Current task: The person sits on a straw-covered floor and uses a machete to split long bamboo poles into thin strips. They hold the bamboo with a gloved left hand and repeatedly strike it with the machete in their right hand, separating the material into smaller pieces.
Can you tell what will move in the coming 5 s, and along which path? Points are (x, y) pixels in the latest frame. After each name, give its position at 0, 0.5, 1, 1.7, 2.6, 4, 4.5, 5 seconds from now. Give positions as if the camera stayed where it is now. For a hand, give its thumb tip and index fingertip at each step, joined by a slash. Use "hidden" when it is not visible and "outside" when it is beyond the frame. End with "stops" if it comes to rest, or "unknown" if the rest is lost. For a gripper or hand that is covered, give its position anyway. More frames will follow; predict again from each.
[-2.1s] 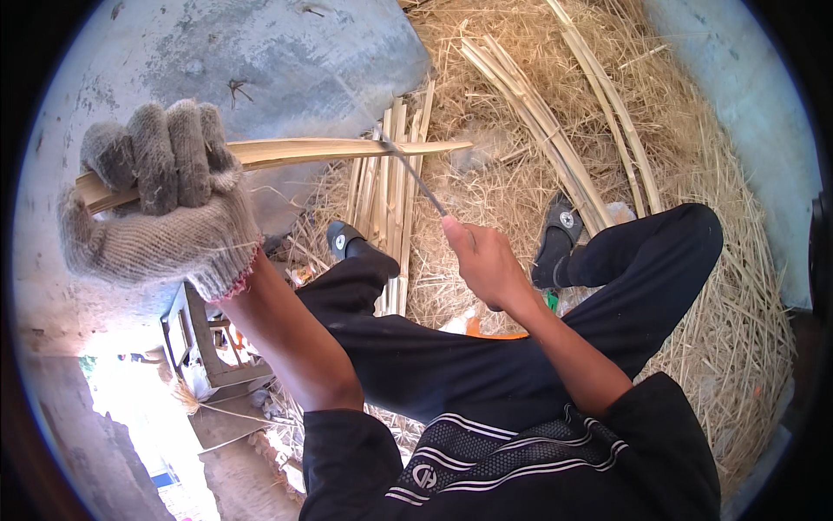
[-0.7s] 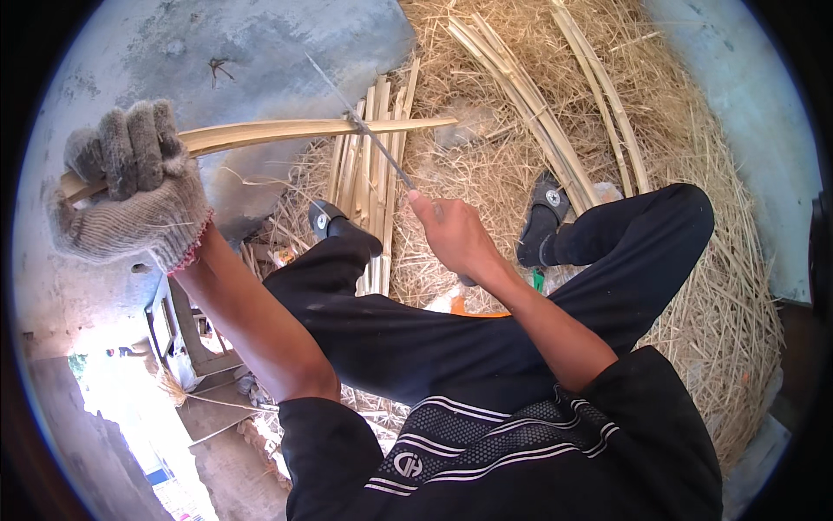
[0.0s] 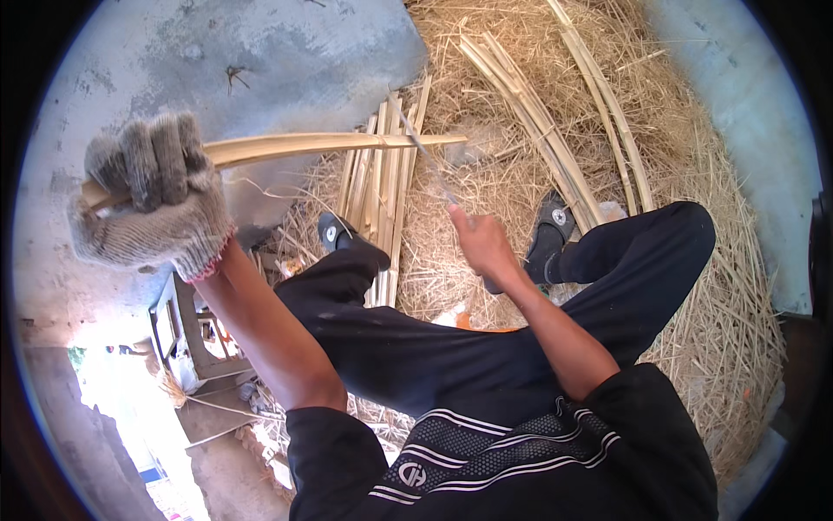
machete: (436, 176) (428, 187) (468, 208) (484, 238) stops
bamboo strip: (286, 143) (284, 153) (286, 141) (320, 187) (391, 80) (561, 50) (545, 96) (545, 106)
bundle of bamboo strips: (380, 193) (380, 193) (380, 193) (380, 193) (380, 193) (380, 193) (380, 193) (344, 189)
left hand: (76, 185)/(120, 203) (79, 222)/(119, 224) (70, 167)/(89, 169) (71, 199)/(95, 175) (416, 149)/(406, 176) (293, 201)/(280, 220) (361, 343)/(356, 348) (372, 355)/(363, 356)
right hand: (451, 209)/(469, 251) (447, 214)/(458, 248) (474, 227)/(481, 251) (479, 192)/(500, 185) (441, 174)/(436, 160) (583, 111)/(583, 100) (591, 157)/(591, 150) (524, 199)/(531, 195)

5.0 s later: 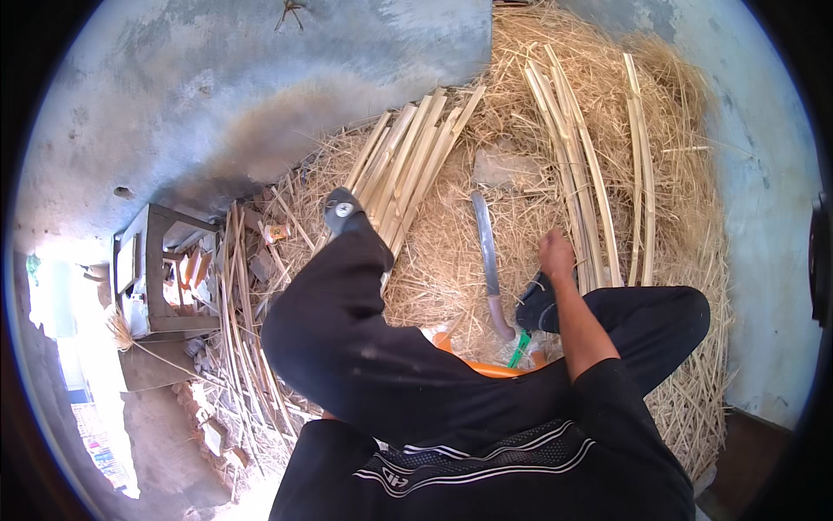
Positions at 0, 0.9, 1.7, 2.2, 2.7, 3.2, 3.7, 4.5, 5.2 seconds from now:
machete: (491, 267) (497, 247) (533, 244) (530, 255) (526, 257) (524, 256) (523, 257) (568, 280) (558, 285)
bamboo strip: hidden hidden hidden hidden (374, 339) (342, 311) (295, 313) (510, 163) (402, 162)
bundle of bamboo strips: (397, 182) (345, 201) (505, 324) stops
left hand: (344, 346)/(334, 344) (292, 328)/(281, 304) (255, 316)/(242, 292) (391, 364)/(373, 360) (372, 371)/(362, 365) (306, 406)/(296, 405) (214, 447)/(195, 420) (353, 218)/(346, 172) (273, 231)/(266, 187)
right hand: (546, 242)/(553, 240) (498, 291)/(515, 287) (541, 256)/(541, 267) (539, 278)/(541, 289) (533, 281)/(535, 291) (531, 280)/(533, 290) (529, 278)/(536, 288) (570, 322)/(569, 329) (563, 322)/(563, 330)

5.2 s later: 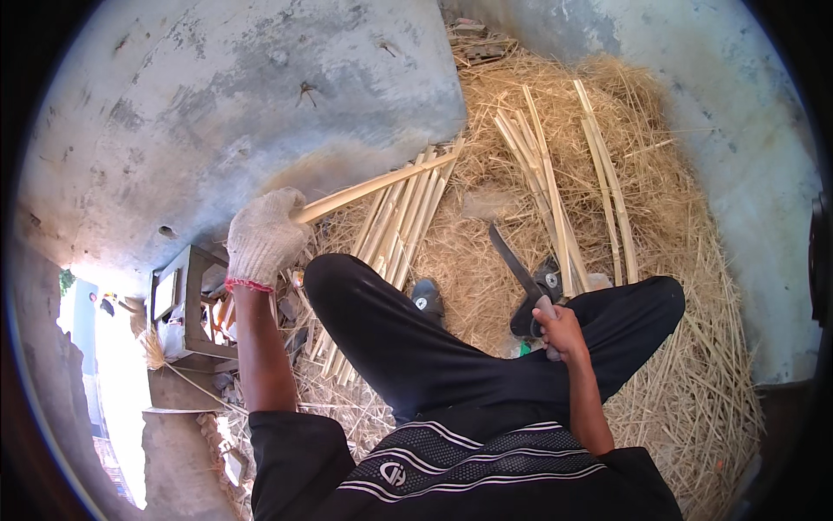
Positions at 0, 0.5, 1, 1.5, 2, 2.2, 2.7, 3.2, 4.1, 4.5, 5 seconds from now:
machete: (525, 279) (550, 275) (588, 271) (512, 237) (448, 214) (452, 199) (454, 207) (473, 210) (455, 212) (448, 212) (463, 200)
bamboo strip: (374, 185) (420, 197) (406, 181) (428, 161) (450, 151) (450, 153) (453, 150) (453, 155) (450, 164) (451, 160) (456, 158)
left hand: (300, 225)/(297, 203) (347, 225)/(356, 205) (333, 183)/(329, 161) (366, 121)/(367, 152) (399, 125)/(407, 132) (405, 138)/(407, 131) (401, 140)/(403, 139) (392, 137)/(398, 142) (383, 144)/(388, 152) (385, 141)/(388, 149) (394, 146)/(396, 151)
right hand: (536, 311)/(540, 320) (563, 295)/(572, 300) (604, 294)/(607, 296) (509, 340)/(514, 335) (462, 329)/(480, 322) (477, 324)/(489, 315) (487, 329)/(495, 323) (483, 329)/(496, 332) (485, 309)/(490, 329) (476, 299)/(489, 319) (525, 294)/(503, 328)

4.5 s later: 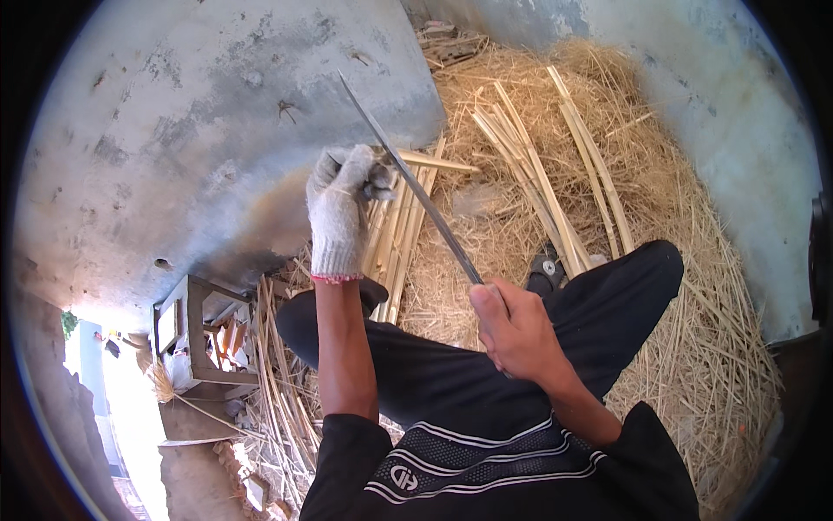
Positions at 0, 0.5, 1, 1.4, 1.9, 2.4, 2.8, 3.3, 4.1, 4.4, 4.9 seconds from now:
machete: (432, 211) (445, 198) (436, 211) (449, 218) (427, 209) (414, 212) (402, 219) (395, 205) (545, 177) (557, 173) (549, 157)
bamboo strip: (428, 160) (433, 157) (430, 164) (415, 163) (426, 162) (421, 173) (413, 177) (411, 165) (456, 213) (462, 195) (447, 190)
left hand: (362, 149)/(365, 157) (371, 153)/(374, 158) (368, 158)/(366, 166) (355, 161)/(354, 168) (363, 159)/(364, 168) (360, 163)/(357, 167) (352, 169)/(349, 172) (358, 166)/(356, 165) (396, 159)/(409, 156) (406, 167)/(419, 164) (435, 227)/(406, 204)
right hand: (471, 294)/(487, 313) (519, 281)/(502, 319) (488, 269)/(477, 306) (475, 283)/(491, 284) (469, 294)/(489, 305) (464, 281)/(487, 297) (449, 287)/(472, 301) (452, 293)/(475, 306) (469, 216)/(463, 230) (472, 218)/(465, 232) (460, 213)/(454, 221)

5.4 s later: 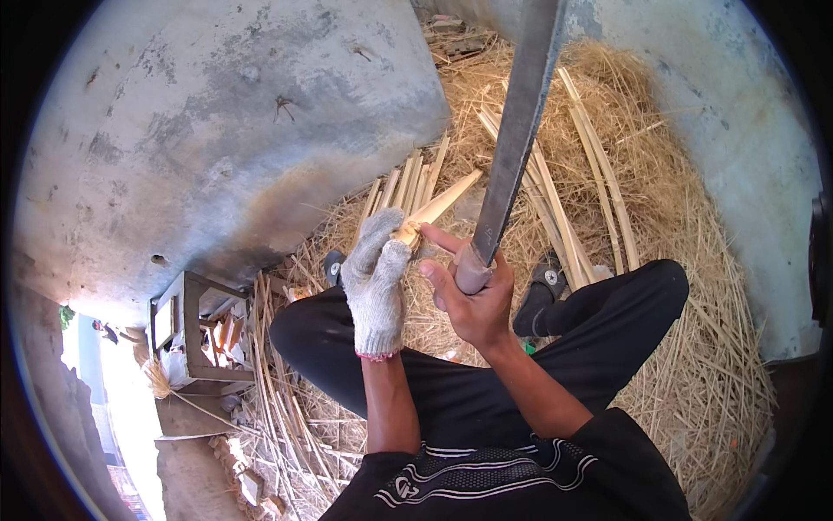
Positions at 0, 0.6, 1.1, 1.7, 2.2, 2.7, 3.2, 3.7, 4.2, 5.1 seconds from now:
machete: (510, 156) (405, 216) (418, 214) (432, 173) (423, 196) (417, 174) (403, 194) (406, 203) (421, 194) (402, 211)
bamboo strip: (439, 203) (426, 192) (428, 182) (432, 180) (437, 177) (435, 179) (429, 183) (427, 183) (433, 183) (425, 189)
left hand: (401, 244)/(395, 222) (369, 215)/(368, 210) (374, 202)/(370, 195) (395, 191)/(387, 186) (396, 191)/(388, 188) (390, 197)/(381, 192) (379, 198)/(374, 198) (377, 200)/(373, 200) (377, 200)/(375, 184) (371, 205)/(373, 200)
right hand: (429, 268)/(439, 241) (452, 315)/(482, 319) (462, 301)/(487, 313) (477, 279)/(491, 292) (469, 269)/(491, 288) (463, 269)/(479, 290) (448, 263)/(472, 282) (449, 276)/(472, 288) (456, 273)/(470, 294) (445, 281)/(471, 294)

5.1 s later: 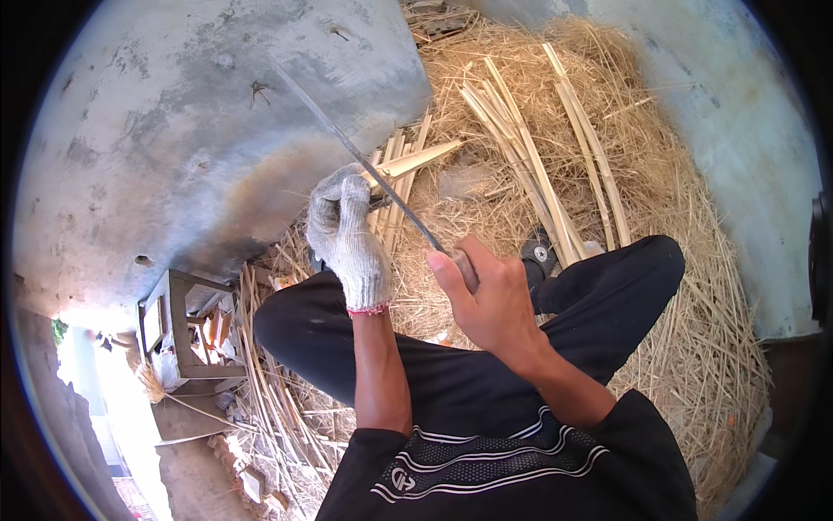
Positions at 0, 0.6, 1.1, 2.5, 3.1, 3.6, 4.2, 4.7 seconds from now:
machete: (383, 185) (379, 185) (390, 192) (413, 125) (452, 119) (449, 112) (472, 141) (448, 202)
bamboo strip: (407, 162) (412, 160) (407, 163) (441, 169) (433, 189) (418, 182) (406, 167) (377, 153)
left hand: (350, 181)/(352, 176) (348, 182)/(349, 176) (339, 184)/(342, 174) (406, 224)/(384, 211) (416, 220)/(411, 217) (406, 227)/(402, 199) (368, 182)/(353, 190) (137, 146)/(213, 148)
right hand: (432, 259)/(461, 271) (423, 254)/(452, 265) (423, 247)/(443, 273) (402, 245)/(410, 225) (421, 230)/(429, 222) (416, 206)/(421, 205) (464, 221)/(473, 226) (470, 278)/(488, 278)

